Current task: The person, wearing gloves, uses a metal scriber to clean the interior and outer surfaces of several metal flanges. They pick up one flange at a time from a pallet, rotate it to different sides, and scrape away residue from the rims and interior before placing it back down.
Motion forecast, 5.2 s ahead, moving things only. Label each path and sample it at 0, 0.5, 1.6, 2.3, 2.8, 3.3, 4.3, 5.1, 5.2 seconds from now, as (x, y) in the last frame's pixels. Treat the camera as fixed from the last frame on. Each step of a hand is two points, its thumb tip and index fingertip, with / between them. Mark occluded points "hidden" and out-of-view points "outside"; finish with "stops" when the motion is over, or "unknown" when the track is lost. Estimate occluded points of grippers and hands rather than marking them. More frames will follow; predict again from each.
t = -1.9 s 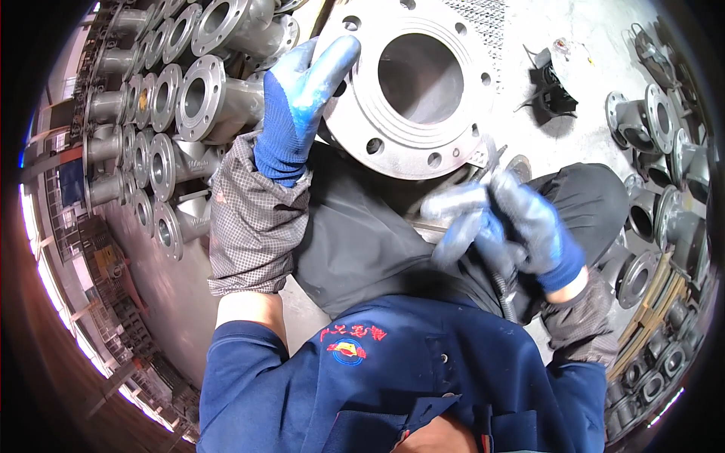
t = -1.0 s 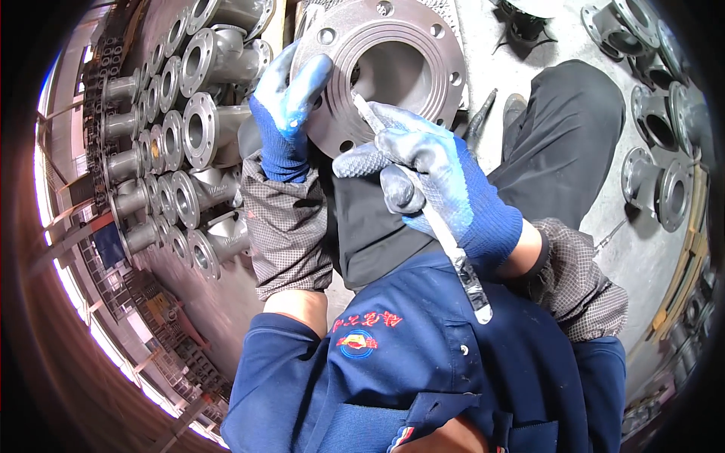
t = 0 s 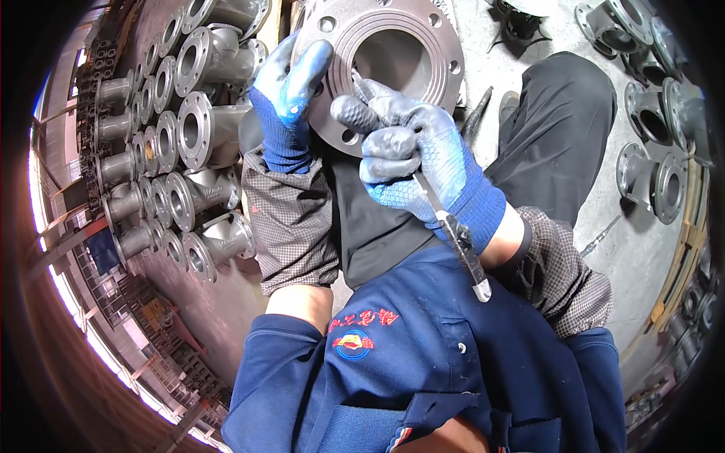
gray flanged metal valve body: (381, 74) (379, 76) (375, 12) (357, 54) (340, 72) (336, 67) (342, 52) (393, 72) (386, 74)
flat metal scriber with taped handle: (425, 187) (412, 203) (507, 12) (411, 42) (480, 11) outside outside (484, 12) (479, 8)
left hand: (323, 53)/(309, 32) (324, 57)/(302, 33) outside outside outside outside (276, 68)/(286, 59) (326, 124)/(307, 91) (317, 129)/(300, 98)
right hand: (383, 103)/(378, 87) (369, 135)/(358, 102) outside (395, 7)/(389, 16) outside outside outside (480, 43)/(473, 25) (471, 43)/(465, 23)

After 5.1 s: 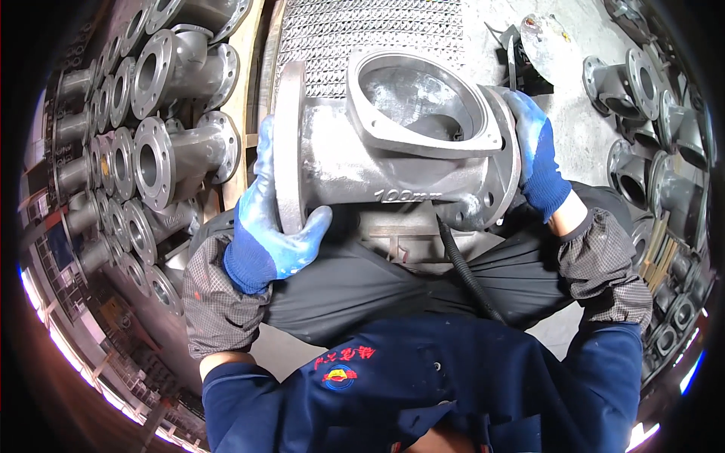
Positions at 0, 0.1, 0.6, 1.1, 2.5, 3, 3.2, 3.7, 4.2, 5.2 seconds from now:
gray flanged metal valve body: (397, 145) (388, 146) (371, 150) (333, 161) (366, 93) (355, 118) (359, 95) (339, 99) (343, 125) (324, 76)
flat metal scriber with taped handle: (512, 79) (511, 76) (495, 78) (414, 56) (482, 133) (472, 137) (463, 150) (464, 139) (480, 152) (453, 125)
left hand: (312, 205)/(291, 160) (299, 203)/(281, 161) (296, 210)/(283, 182) (247, 194)/(256, 189) (310, 132)/(253, 59) (289, 90)/(325, 40) (283, 62)/(310, 14) (249, 103)/(250, 79) (316, 221)/(229, 134) (233, 62)/(238, 11)
right hand: (497, 116)/(493, 89) (490, 118)/(488, 89) (479, 127)/(479, 97) (407, 103)/(405, 70) (473, 84)/(464, 92) (471, 82)/(453, 82) (475, 96)/(456, 99) (472, 91)/(451, 88) (467, 142)/(463, 126) (451, 80)/(435, 84)

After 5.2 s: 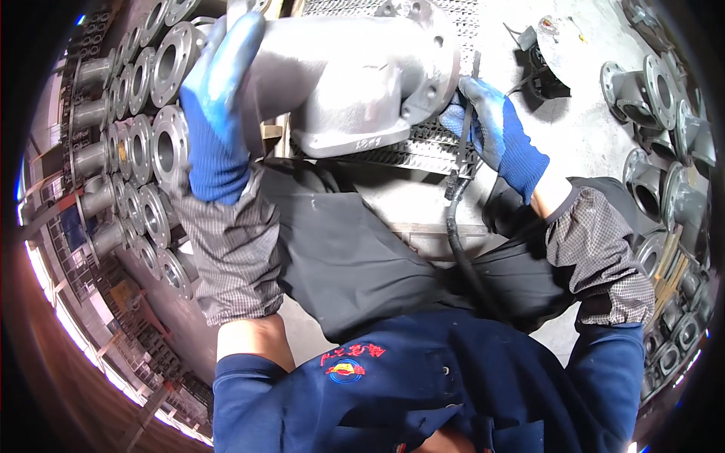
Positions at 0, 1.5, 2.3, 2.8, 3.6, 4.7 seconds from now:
gray flanged metal valve body: (340, 74) (356, 97) (335, 115) (354, 112) (426, 105) (456, 140)
flat metal scriber with taped handle: (466, 125) (470, 73) (361, 89) (463, 56) (599, 151) (590, 140)
left hand: (253, 58)/(258, 11) (261, 71)/(266, 35) (235, 63)/(251, 42) (286, 52)/(292, 30) (343, 49)/(356, 47) (436, 64)/(439, 49)
right hand: (465, 80)/(449, 84) (487, 20)/(454, 22) (336, 136)/(350, 58) (449, 97)/(455, 34) (582, 133)/(580, 105) (582, 97)/(565, 88)

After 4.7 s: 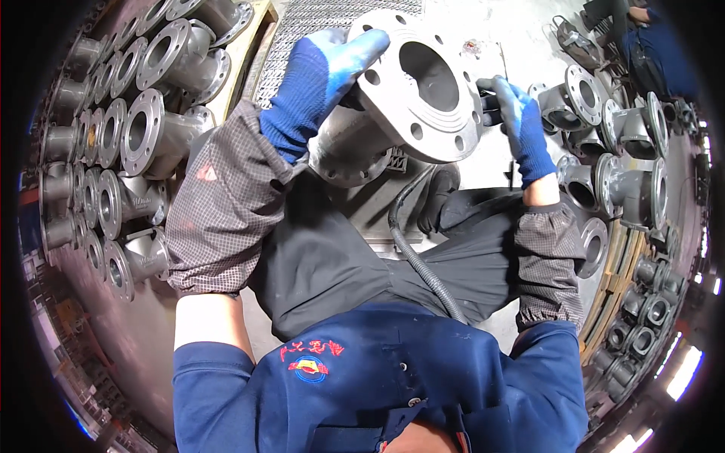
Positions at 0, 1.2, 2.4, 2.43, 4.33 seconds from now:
gray flanged metal valve body: (391, 108) (352, 84) (152, 229) (152, 229) hidden
flat metal scriber with taped handle: (510, 119) hidden (159, 171) (159, 171) (618, 223)
left hand: (378, 47)/(382, 43) (284, 53)/(306, 51) (170, 227)/(143, 218) (174, 230)/(145, 215) (515, 20)/(507, 12)
right hand: (498, 83)/(486, 83) (427, 45)/(415, 42) (156, 179)/(148, 179) (157, 184)/(148, 183) (633, 221)/(630, 201)

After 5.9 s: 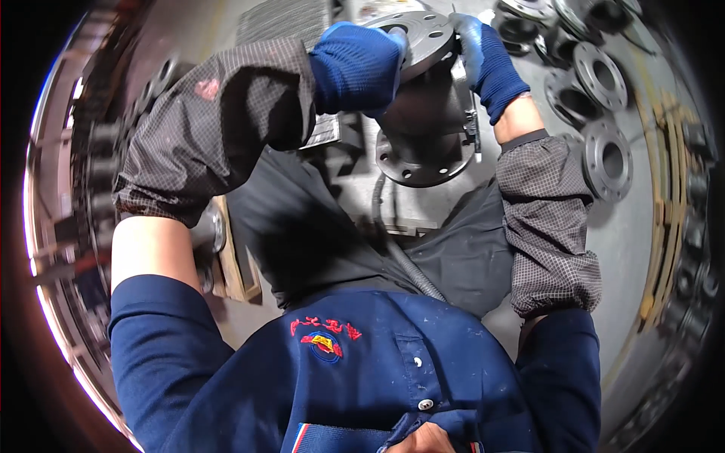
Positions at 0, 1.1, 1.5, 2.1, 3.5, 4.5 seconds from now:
gray flanged metal valve body: (421, 100) (300, 96) (310, 90) (291, 90) (297, 100) (255, 126)
flat metal scriber with taped handle: (469, 85) (397, 76) (406, 79) (368, 47) (370, 11) (355, 92)
left hand: (375, 75)/(391, 39) (351, 125)/(341, 78) (322, 63)/(310, 32) (242, 81)/(263, 69) (250, 74)/(259, 85) (235, 140)/(227, 120)
right hand: (448, 23)/(438, 22) (362, 31)/(352, 39) (375, 51)/(365, 34) (343, 48)/(340, 29) (370, 41)/(360, 20) (317, 50)/(300, 38)

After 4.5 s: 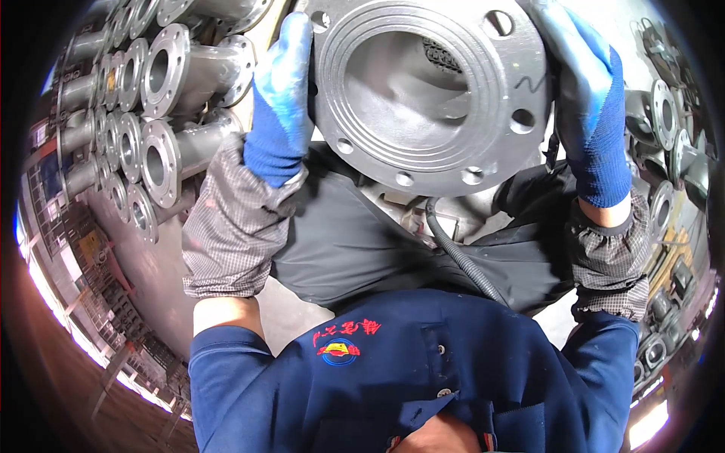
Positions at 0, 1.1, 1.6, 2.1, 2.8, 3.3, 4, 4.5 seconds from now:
gray flanged metal valve body: (421, 93) (393, 20) (372, 25) (345, 28) (339, 39) (361, 67) (372, 15) outside
flat metal scriber with taped handle: (553, 142) (532, 44) (499, 90) (471, 103) (464, 83) (475, 116) (475, 92) (453, 87)
left hand: (319, 55)/(315, 20) (323, 51)/outside (290, 55)/(259, 8) (269, 55)/(251, 21) (257, 68)/(260, 43) (262, 87)/(258, 42) (313, 19)/outside (328, 16)/outside
right hand: (544, 50)/(526, 8) outside (490, 35)/(472, 40) (463, 25)/(447, 22) (459, 3)/(433, 8) (446, 69)/(446, 36) (470, 37)/(453, 41) (458, 41)/(450, 45)

